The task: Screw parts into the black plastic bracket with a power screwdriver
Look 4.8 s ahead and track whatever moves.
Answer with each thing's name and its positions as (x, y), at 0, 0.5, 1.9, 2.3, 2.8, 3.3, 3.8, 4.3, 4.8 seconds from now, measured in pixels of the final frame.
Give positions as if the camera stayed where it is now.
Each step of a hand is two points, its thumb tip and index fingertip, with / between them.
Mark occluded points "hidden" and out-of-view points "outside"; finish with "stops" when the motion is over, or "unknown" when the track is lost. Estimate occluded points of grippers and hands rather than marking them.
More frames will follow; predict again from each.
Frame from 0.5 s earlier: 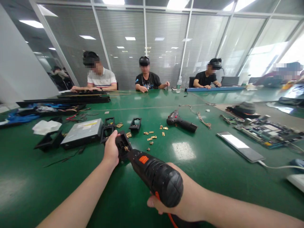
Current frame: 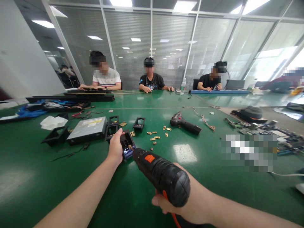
black and orange power screwdriver: (166, 178) (171, 177) (169, 179) (167, 180) (169, 178) (162, 182) (159, 186) (158, 191) (157, 192)
right hand: (154, 211)/(158, 192) (153, 207)/(159, 194) (154, 212)/(160, 198) (152, 216)/(159, 201) outside/(149, 197) outside/(153, 207) outside/(159, 216) outside/(159, 218) outside/(159, 218)

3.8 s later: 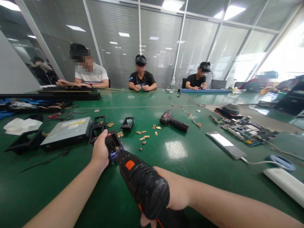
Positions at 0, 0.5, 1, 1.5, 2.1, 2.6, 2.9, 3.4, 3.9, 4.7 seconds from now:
black and orange power screwdriver: (146, 187) (145, 193) (144, 194) (143, 192) (147, 190) (152, 186) stops

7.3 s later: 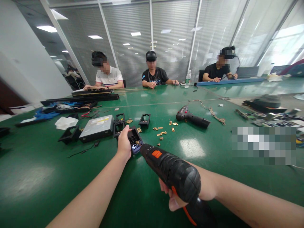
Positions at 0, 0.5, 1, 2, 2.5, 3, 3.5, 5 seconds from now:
right hand: outside/(170, 200) outside/(170, 199) outside/(169, 202) outside/(168, 204) outside/(158, 204) outside/(163, 207) outside/(167, 205) outside/(156, 203)

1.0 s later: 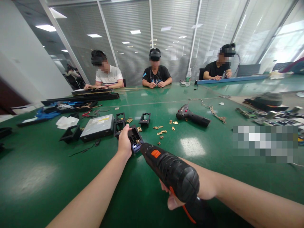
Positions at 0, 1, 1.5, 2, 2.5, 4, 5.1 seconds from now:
right hand: outside/(169, 200) outside/(168, 201) outside/(159, 201) outside/(163, 204) outside/(168, 203) outside/(157, 200) outside/(161, 200)

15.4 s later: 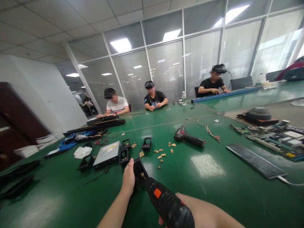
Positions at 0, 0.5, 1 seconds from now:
black and orange power screwdriver: (170, 206) (185, 211) (194, 200)
black plastic bracket with brass terminals: (140, 173) (148, 170) (149, 169)
left hand: (133, 158)/(138, 164) (140, 156)/(144, 160) (141, 155)/(145, 161)
right hand: outside/(169, 227) outside outside/(176, 220)

